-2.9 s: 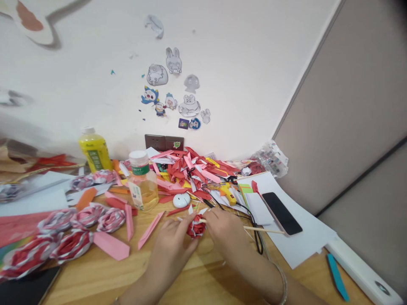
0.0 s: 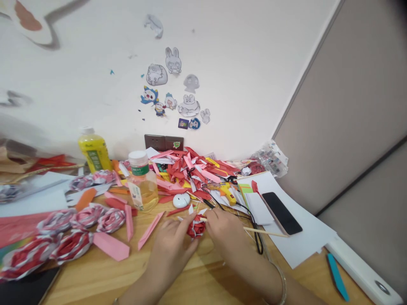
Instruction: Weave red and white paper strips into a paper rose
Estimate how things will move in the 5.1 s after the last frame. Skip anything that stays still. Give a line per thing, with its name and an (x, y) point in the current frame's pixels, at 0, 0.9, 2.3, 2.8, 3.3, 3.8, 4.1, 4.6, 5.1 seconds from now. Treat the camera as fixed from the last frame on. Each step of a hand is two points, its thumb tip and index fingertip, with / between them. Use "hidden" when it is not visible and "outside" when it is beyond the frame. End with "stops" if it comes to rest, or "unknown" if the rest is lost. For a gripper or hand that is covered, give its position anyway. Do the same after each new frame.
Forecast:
thin wooden skewer: (246, 229) (241, 223) (242, 228) (252, 221) (245, 217) (246, 216) (247, 215) (248, 221) (247, 218)
right hand: (212, 220)/(208, 222) (211, 210)/(212, 219) (207, 215)/(211, 228) (210, 210)/(206, 212) (205, 218)/(197, 217) (204, 218)/(201, 218) (205, 218)/(208, 221) (206, 218)/(201, 219) (210, 221)/(208, 223)

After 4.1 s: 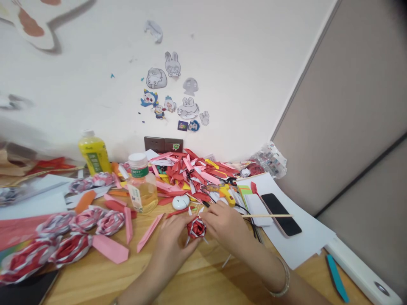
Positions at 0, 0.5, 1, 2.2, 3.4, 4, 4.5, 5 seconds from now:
thin wooden skewer: (246, 216) (247, 223) (246, 219) (250, 225) (249, 225) (247, 220) (248, 220) (249, 225)

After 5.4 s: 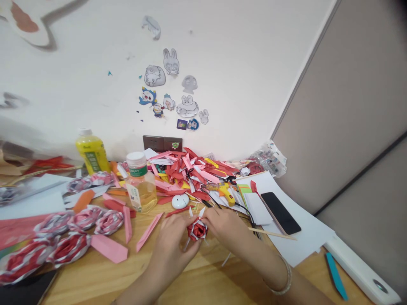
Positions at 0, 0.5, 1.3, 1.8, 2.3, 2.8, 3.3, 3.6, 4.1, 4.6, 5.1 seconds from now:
red and white paper rose: (198, 229) (198, 229) (197, 229) (197, 230) (201, 233) (202, 234) (197, 221) (196, 225) (194, 226) (195, 229) (196, 229)
thin wooden skewer: (251, 229) (247, 221) (246, 222) (246, 222) (256, 229) (233, 228) (235, 219) (251, 234) (247, 224) (241, 216) (243, 213)
left hand: (196, 235)/(199, 220) (194, 235)/(200, 221) (194, 235)/(199, 220) (194, 234)/(199, 220) (196, 238)/(203, 225) (198, 241)/(205, 226) (197, 231)/(194, 209) (198, 237)/(198, 213) stops
right hand: (206, 218)/(208, 221) (205, 218)/(208, 220) (208, 220)/(206, 223) (208, 219)/(207, 222) (206, 223)/(210, 222) (208, 217)/(209, 219) (209, 209)/(211, 214) (206, 214)/(207, 218) (210, 209)/(205, 205) (202, 221)/(198, 222) (202, 221)/(197, 220)

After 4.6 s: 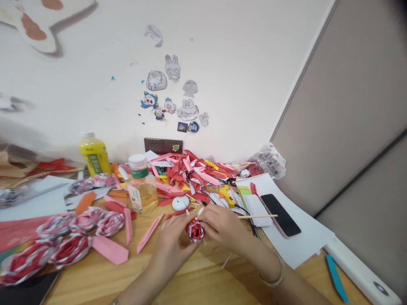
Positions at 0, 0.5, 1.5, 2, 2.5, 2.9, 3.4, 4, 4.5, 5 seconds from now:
thin wooden skewer: (241, 218) (242, 215) (243, 220) (246, 227) (242, 219) (244, 224) (242, 217) (241, 218) (242, 220) (242, 222)

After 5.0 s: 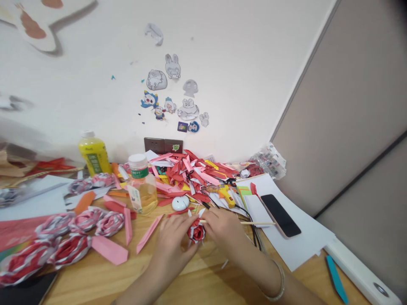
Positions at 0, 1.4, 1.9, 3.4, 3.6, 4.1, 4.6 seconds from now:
right hand: (205, 219)/(204, 223) (203, 220)/(205, 221) (205, 220)/(204, 224) (209, 210)/(205, 214) (202, 219)/(196, 214) (203, 220)/(199, 224) (202, 222)/(200, 224)

